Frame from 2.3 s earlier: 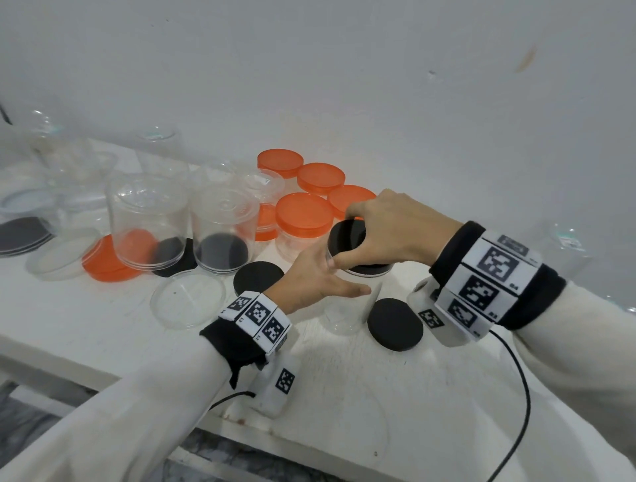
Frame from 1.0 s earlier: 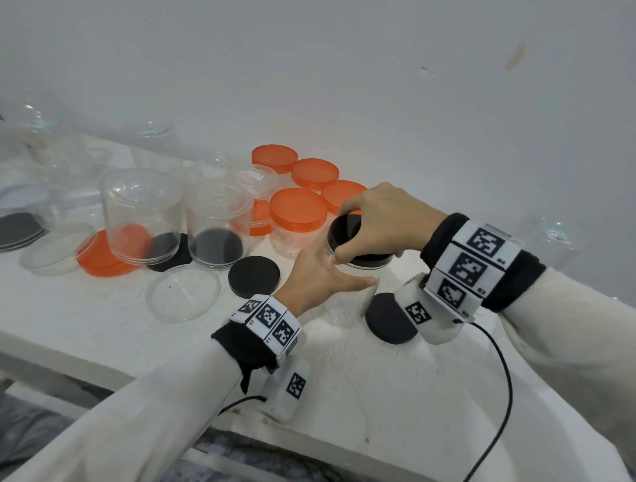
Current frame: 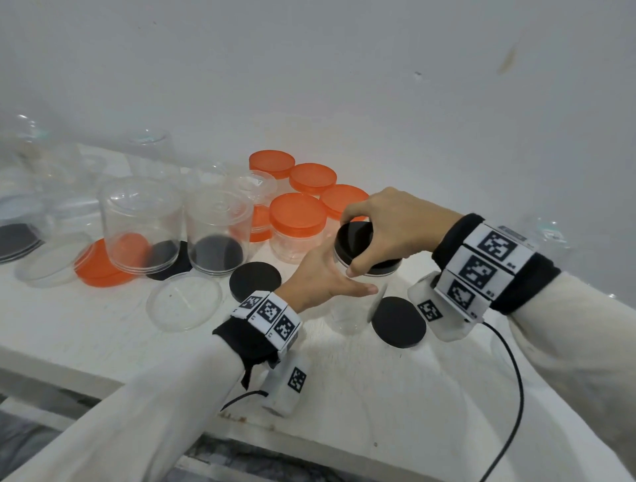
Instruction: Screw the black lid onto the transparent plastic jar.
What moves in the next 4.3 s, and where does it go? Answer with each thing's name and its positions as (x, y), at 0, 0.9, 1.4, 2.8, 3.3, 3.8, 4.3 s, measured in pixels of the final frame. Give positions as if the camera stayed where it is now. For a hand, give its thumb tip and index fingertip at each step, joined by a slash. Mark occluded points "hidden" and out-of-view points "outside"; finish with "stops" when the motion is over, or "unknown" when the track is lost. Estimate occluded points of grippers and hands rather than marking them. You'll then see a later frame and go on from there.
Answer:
transparent plastic jar: (355, 296) (433, 212) (447, 183) (390, 193) (393, 189) (397, 197) (397, 197)
black lid: (366, 248) (480, 189) (483, 159) (398, 162) (401, 161) stops
black lid: (399, 322) (399, 322) (399, 322) (399, 322) (399, 322) (399, 322) (416, 330)
left hand: (376, 287)/(364, 235) (347, 220)/(352, 208) (365, 218)/(367, 189) (362, 211)/(364, 194) (362, 214)/(365, 196) (405, 234)/(408, 222) (407, 353)/(448, 321)
right hand: (343, 271)/(338, 231) (445, 209)/(477, 151) (458, 176)/(488, 130) (391, 175)/(395, 158) (394, 174)/(405, 149) (448, 228)/(454, 213) (524, 315)/(540, 263)

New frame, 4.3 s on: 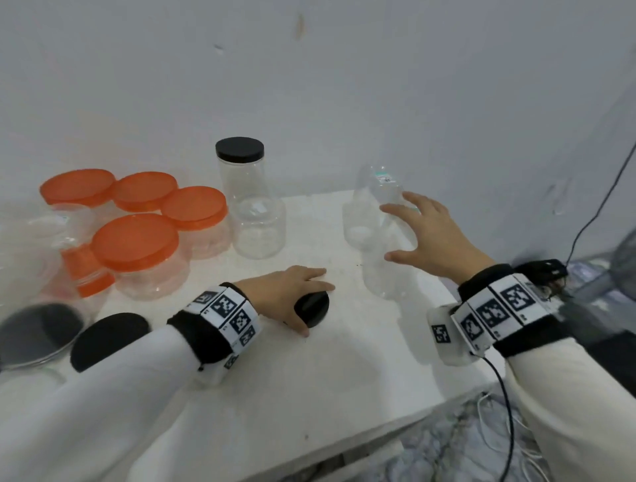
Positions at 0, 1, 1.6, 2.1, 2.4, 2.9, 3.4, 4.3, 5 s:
transparent plastic jar: (390, 263) (310, 264) (251, 243) (259, 258) (275, 265) (278, 275) (284, 275) (279, 282) (280, 282)
black lid: (310, 306) (193, 244) (140, 240) (171, 229) (224, 219) (279, 227) (274, 227) (272, 233) (273, 234)
left hand: (310, 332)/(334, 284) (217, 271)/(208, 212) (173, 261)/(148, 200) (201, 249)/(185, 196) (252, 243)/(235, 197) (297, 245)/(288, 209) (298, 269)/(236, 190) (292, 270)/(268, 224) (293, 269)/(269, 223)
right hand: (384, 256)/(381, 207) (333, 284)/(344, 234) (271, 282)/(269, 241) (275, 295)/(270, 241) (283, 290)/(281, 251) (285, 290)/(284, 256) (301, 236)/(282, 174) (294, 255)/(231, 234) (292, 264)/(226, 235)

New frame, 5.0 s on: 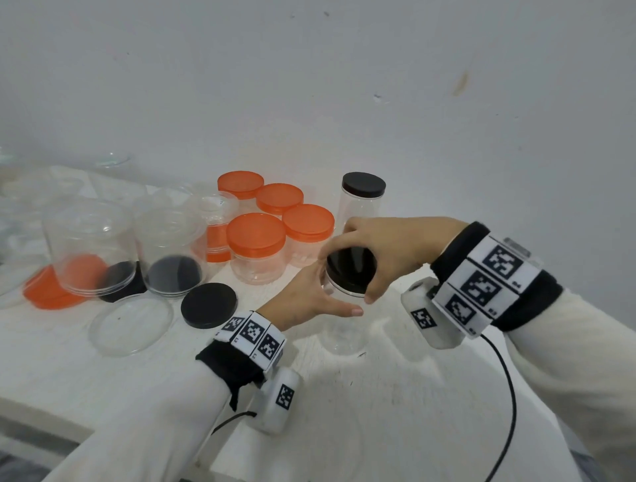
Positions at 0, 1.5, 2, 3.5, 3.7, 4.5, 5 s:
black lid: (355, 268) (360, 273) (363, 273) (365, 275) stops
left hand: (362, 309)/(358, 257) (371, 313)/(360, 264) (372, 313)/(362, 261) (374, 318)/(360, 263) stops
right hand: (361, 303)/(315, 254) (341, 302)/(325, 248) (339, 295)/(336, 246) (365, 309)/(323, 261) (330, 283)/(353, 252) (342, 296)/(334, 253) (359, 303)/(328, 253)

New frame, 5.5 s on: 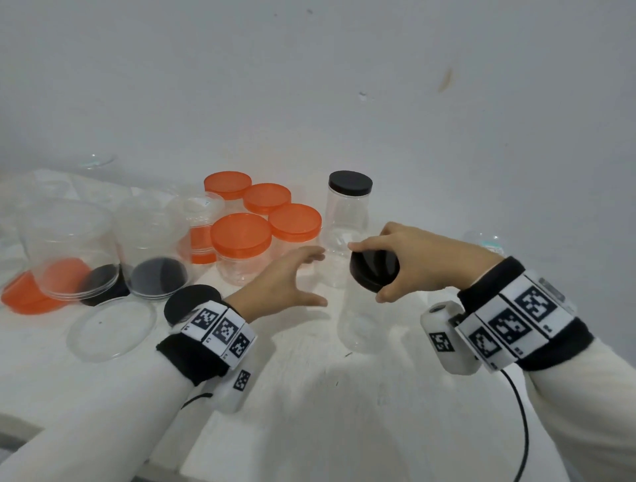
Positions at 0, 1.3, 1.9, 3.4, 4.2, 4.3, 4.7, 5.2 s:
transparent plastic jar: (368, 313) (386, 232) (385, 229) (384, 222) stops
black lid: (377, 268) (392, 196) stops
transparent plastic jar: (484, 244) (484, 244) (484, 244) (425, 265) (296, 263) (297, 259) (293, 282) (332, 299)
black lid: (191, 303) (191, 303) (191, 303) (191, 303) (200, 310) (200, 312) (207, 320) (231, 279)
left hand: (328, 301)/(324, 246) (313, 246)/(314, 214) (312, 245)/(314, 214) (323, 247)/(318, 218) (197, 338)/(214, 286) (197, 336)/(216, 287) (205, 341)/(229, 297) (235, 304)/(256, 257)
right hand: (373, 295)/(345, 240) (382, 220)/(389, 188) (376, 220)/(388, 190) (430, 294)/(421, 220) (313, 306)/(333, 256) (312, 310)/(337, 265) (302, 334)/(318, 275) (325, 338)/(342, 284)

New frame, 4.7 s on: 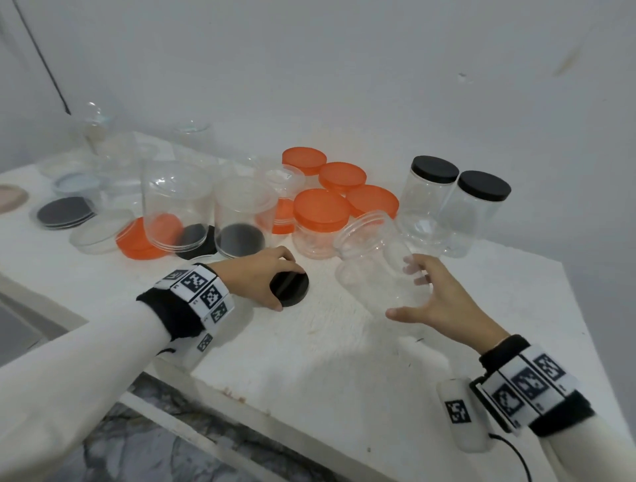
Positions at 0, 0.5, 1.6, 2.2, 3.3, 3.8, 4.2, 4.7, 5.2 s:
transparent plastic jar: (383, 261) (416, 284) (413, 297) (416, 295) (411, 299) (411, 302) stops
black lid: (288, 286) (332, 250) (443, 249) (438, 247) (432, 250) (436, 255) (436, 256) (442, 257) (442, 255)
left hand: (284, 306)/(306, 268) (335, 274)/(349, 233) (447, 273)/(448, 236) (446, 294)/(425, 234) (429, 295)/(429, 245) (426, 296)/(430, 245) (429, 297)/(430, 247) stops
right hand: (385, 312)/(403, 258) (405, 321)/(425, 271) (408, 315)/(433, 272) (421, 273)/(411, 205) (431, 283)/(393, 233) (433, 293)/(389, 235) (423, 290)/(392, 238) (443, 295)/(392, 243) (431, 287)/(399, 238)

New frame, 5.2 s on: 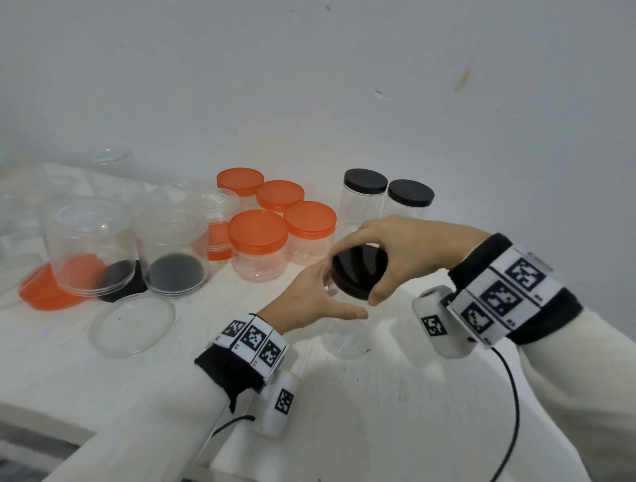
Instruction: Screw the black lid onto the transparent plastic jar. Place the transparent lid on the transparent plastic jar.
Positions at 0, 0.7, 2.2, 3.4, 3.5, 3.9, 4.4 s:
transparent plastic jar: (350, 319) (349, 319) (429, 267) (430, 251) stops
black lid: (361, 270) (361, 272) (451, 225) (447, 210) (447, 209) (440, 212) hidden
left hand: (366, 312)/(363, 258) (367, 312)/(363, 260) (322, 247)/(319, 214) (293, 249)/(292, 234) (266, 263)/(262, 262) (154, 302)/(151, 287) (150, 349)/(158, 289)
right hand: (360, 302)/(328, 255) (348, 300)/(327, 246) (433, 255)/(442, 215) (426, 238)/(448, 208) (422, 235)/(450, 204) (309, 212)/(316, 189) (173, 252)/(167, 209)

